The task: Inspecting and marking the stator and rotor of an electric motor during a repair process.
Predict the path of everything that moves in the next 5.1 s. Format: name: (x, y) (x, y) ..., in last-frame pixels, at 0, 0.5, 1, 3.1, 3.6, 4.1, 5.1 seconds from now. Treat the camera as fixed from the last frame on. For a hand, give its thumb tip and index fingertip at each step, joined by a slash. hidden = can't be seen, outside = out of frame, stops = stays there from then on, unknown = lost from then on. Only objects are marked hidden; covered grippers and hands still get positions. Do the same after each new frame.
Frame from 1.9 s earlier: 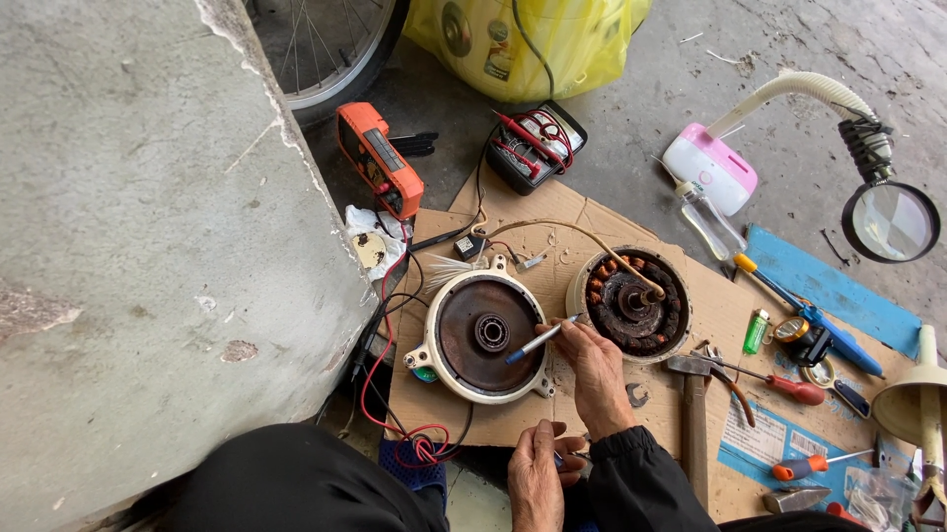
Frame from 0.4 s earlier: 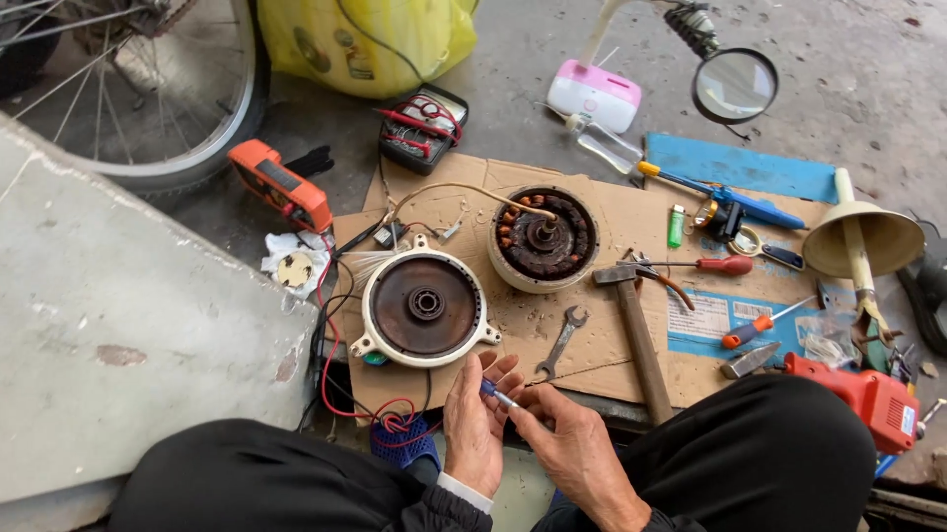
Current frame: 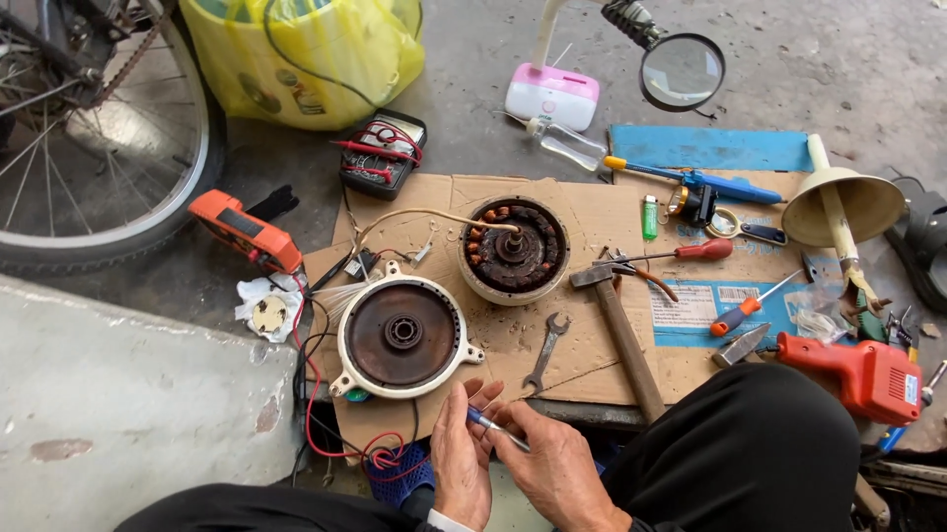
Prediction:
left hand: (454, 385)/(480, 382) (458, 380)/(481, 383) (441, 379)/(465, 380) (466, 398)/(472, 403) (484, 398)/(487, 391) (489, 369)/(508, 366) (446, 282)/(445, 279)
right hand: (492, 433)/(495, 428) (489, 426)/(489, 413) (482, 426)/(491, 413) (836, 530)/outside unknown

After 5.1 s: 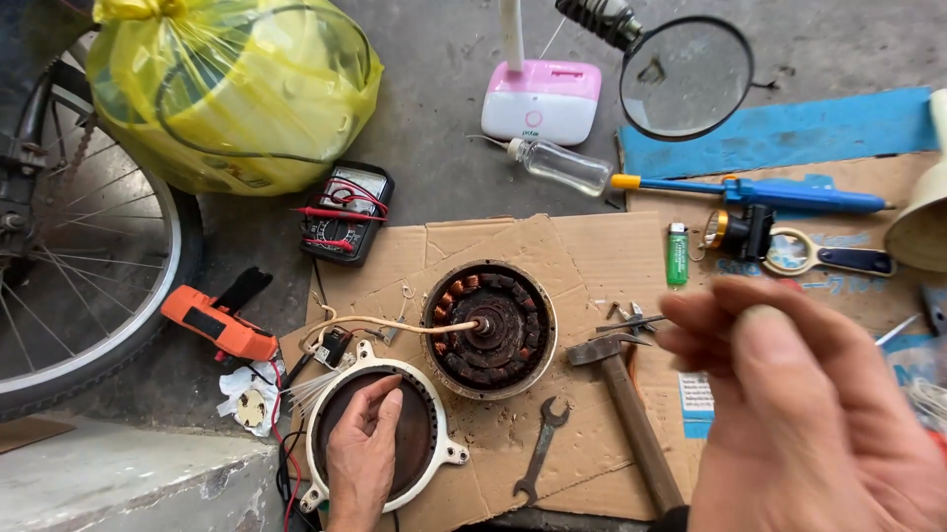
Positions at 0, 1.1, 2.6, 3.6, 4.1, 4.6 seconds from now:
left hand: (395, 394)/(400, 382) (475, 408)/(471, 376) (404, 412)/(394, 385) (52, 374)/(32, 360) (55, 370)/(67, 314) (105, 369)/(113, 323)
right hand: (767, 336)/(747, 288) (794, 329)/(774, 297) (659, 324)/(639, 309) (570, 401)/(588, 383) (548, 417)/(568, 420) (548, 422)/(577, 447)

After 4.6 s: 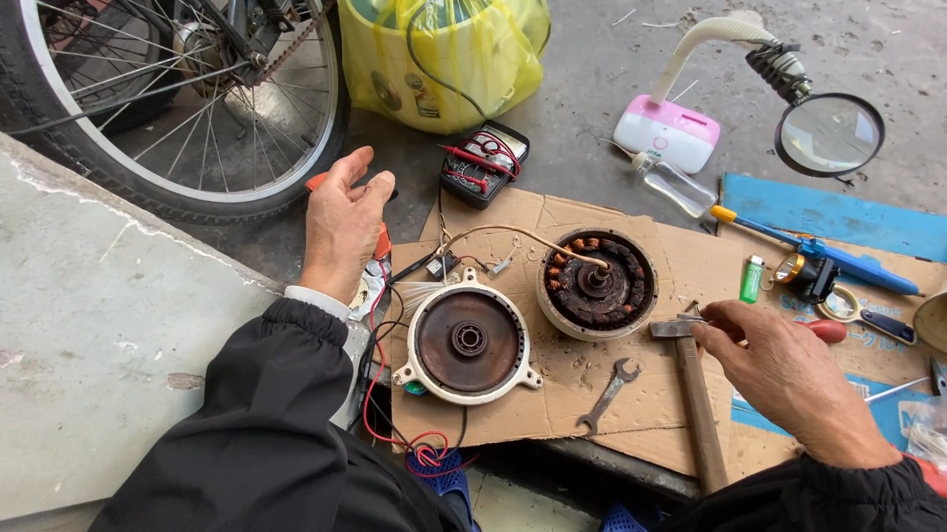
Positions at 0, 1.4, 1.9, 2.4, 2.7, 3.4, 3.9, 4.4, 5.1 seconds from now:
left hand: (385, 175)/(371, 152) (391, 185)/(385, 163) (576, 310)/(569, 289) (591, 292)/(580, 282) (593, 287)/(591, 274) (590, 302)/(579, 270) (594, 303)/(582, 269) (598, 300)/(589, 272) (604, 299)/(590, 271)
right hand: (699, 327)/(710, 355) (693, 333)/(704, 344) (912, 172)/(866, 160) outside outside outside outside/(941, 217) outside/(932, 218) outside/(927, 220)

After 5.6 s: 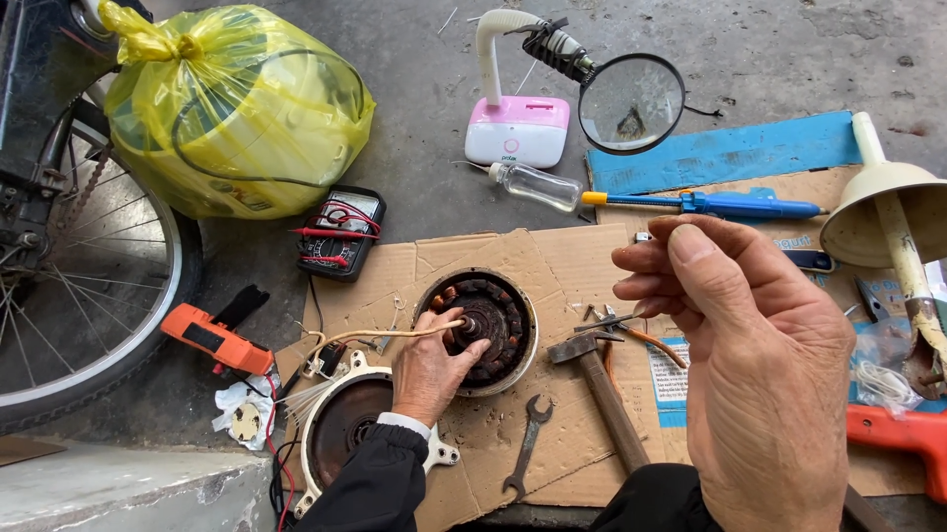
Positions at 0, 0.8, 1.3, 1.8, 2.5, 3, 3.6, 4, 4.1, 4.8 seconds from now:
left hand: (485, 344)/(462, 314) (487, 344)/(460, 319) (482, 348)/(465, 317) (471, 337)/(460, 324) (464, 334)/(456, 321) (463, 337)/(454, 320) (464, 335)/(453, 324) stops
right hand: (686, 235)/(653, 230) (681, 233)/(649, 233) (683, 236)/(650, 234) (696, 235)/(662, 230) (700, 236)/(660, 230) (693, 235)/(655, 232) (718, 232)/(672, 230) (712, 234)/(669, 227) (708, 234)/(666, 228) (675, 239)/(644, 236)

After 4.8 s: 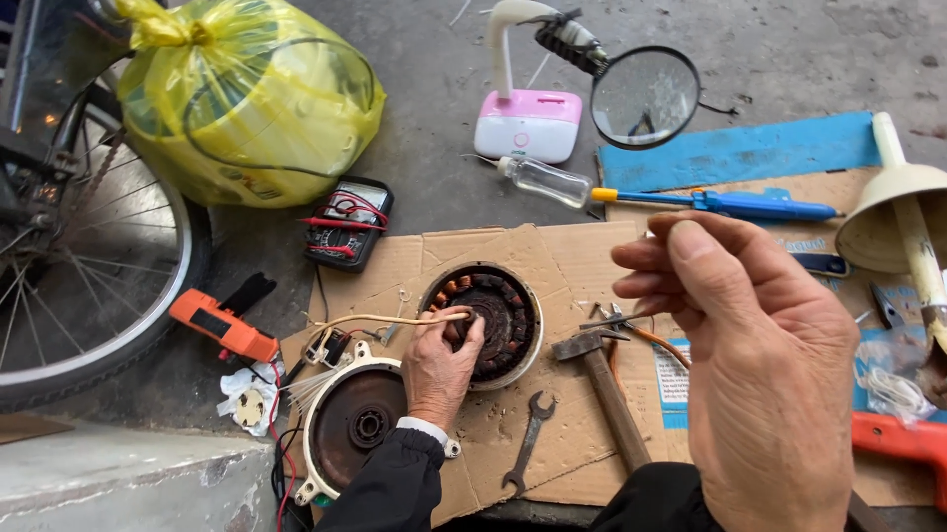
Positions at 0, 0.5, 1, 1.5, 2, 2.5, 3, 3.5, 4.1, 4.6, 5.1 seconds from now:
left hand: (477, 325)/(467, 318) (376, 477)/(371, 422) (304, 490)/(307, 445) (452, 363)/(447, 328) (481, 326)/(479, 313) (485, 323)/(474, 314) (484, 321)/(476, 311) (480, 327)/(479, 304) (483, 324)/(470, 317) stops
right hand: (687, 231)/(655, 228) (610, 241)/(586, 247) (532, 311)/(542, 292) (507, 167)/(501, 150) (659, 131)/(643, 119) (658, 139)/(640, 129) (616, 148)/(606, 139) (603, 155)/(595, 142) (596, 163)/(589, 148) (599, 166)/(589, 156) (597, 167)/(589, 156)

